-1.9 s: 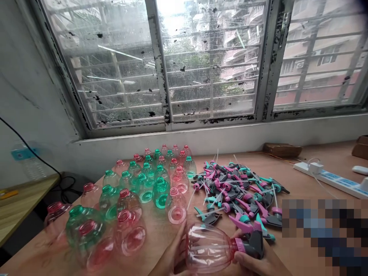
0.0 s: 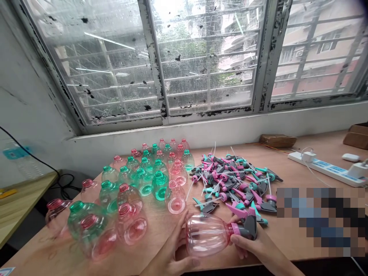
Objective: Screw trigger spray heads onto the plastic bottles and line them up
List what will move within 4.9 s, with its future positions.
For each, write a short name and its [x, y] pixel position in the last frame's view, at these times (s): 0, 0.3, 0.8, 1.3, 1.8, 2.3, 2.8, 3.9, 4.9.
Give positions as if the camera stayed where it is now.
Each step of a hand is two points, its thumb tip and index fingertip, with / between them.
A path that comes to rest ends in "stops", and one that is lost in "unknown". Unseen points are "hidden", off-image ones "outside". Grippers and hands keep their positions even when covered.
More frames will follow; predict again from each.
right hand: [230, 234]/[231, 237] [230, 235]/[229, 237] [229, 234]/[229, 237] [229, 234]/[229, 232] [229, 233]/[232, 242] [229, 234]/[229, 228] [229, 233]/[230, 227] [229, 236]/[232, 239] [230, 232]/[230, 236]

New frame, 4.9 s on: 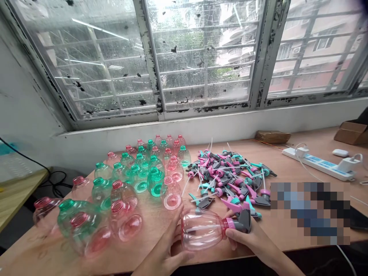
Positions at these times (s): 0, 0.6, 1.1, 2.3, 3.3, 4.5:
right hand: [224, 227]/[225, 231] [226, 226]/[226, 222] [225, 229]/[226, 222] [225, 229]/[227, 227] stops

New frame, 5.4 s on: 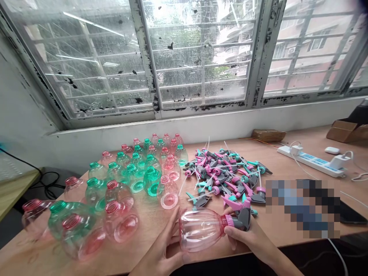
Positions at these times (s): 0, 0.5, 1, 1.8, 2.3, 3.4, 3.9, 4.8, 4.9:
right hand: [224, 227]/[224, 219] [223, 226]/[223, 217] [224, 225]/[223, 218] [224, 226]/[223, 222] [224, 227]/[223, 223] [223, 226]/[223, 227] [223, 228]/[222, 220] stops

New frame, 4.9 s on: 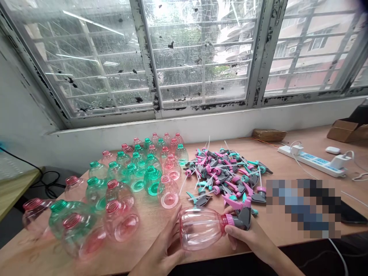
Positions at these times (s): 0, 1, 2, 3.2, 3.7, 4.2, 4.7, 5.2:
right hand: [224, 225]/[223, 220] [224, 225]/[224, 225] [224, 227]/[227, 233] [223, 227]/[230, 240] [223, 228]/[223, 223] [224, 228]/[224, 227] [224, 227]/[231, 241] [224, 227]/[230, 239]

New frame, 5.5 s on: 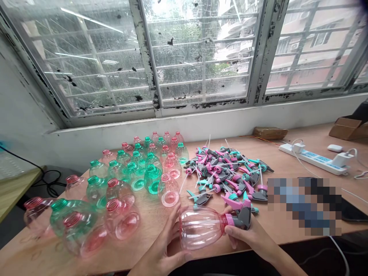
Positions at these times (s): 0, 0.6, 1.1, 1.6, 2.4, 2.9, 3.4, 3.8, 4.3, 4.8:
left hand: [189, 254]/[180, 205] [189, 251]/[178, 203] [186, 251]/[177, 205] [187, 247]/[178, 203] [186, 253]/[180, 205] [187, 253]/[178, 206] [189, 256]/[181, 207] [192, 262]/[186, 209] [185, 255]/[184, 208] [184, 249]/[181, 206]
right hand: [224, 227]/[229, 236] [224, 226]/[226, 233] [224, 226]/[225, 224] [223, 227]/[224, 220] [224, 227]/[224, 220] [224, 227]/[223, 221] [224, 227]/[224, 220] stops

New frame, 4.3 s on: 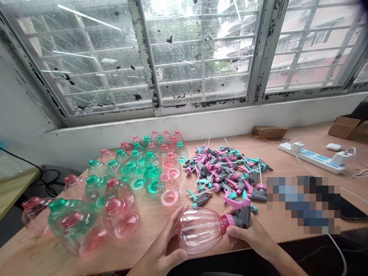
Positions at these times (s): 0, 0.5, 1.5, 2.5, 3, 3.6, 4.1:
left hand: [184, 254]/[183, 208] [183, 248]/[180, 206] [186, 253]/[180, 207] [185, 260]/[179, 207] [182, 271]/[176, 202] [189, 270]/[174, 203] [189, 261]/[180, 204]
right hand: [224, 226]/[224, 220] [224, 224]/[226, 220] [224, 225]/[226, 228] [223, 221]/[231, 236] [223, 232]/[228, 234] [221, 241]/[224, 232] [221, 249]/[221, 233]

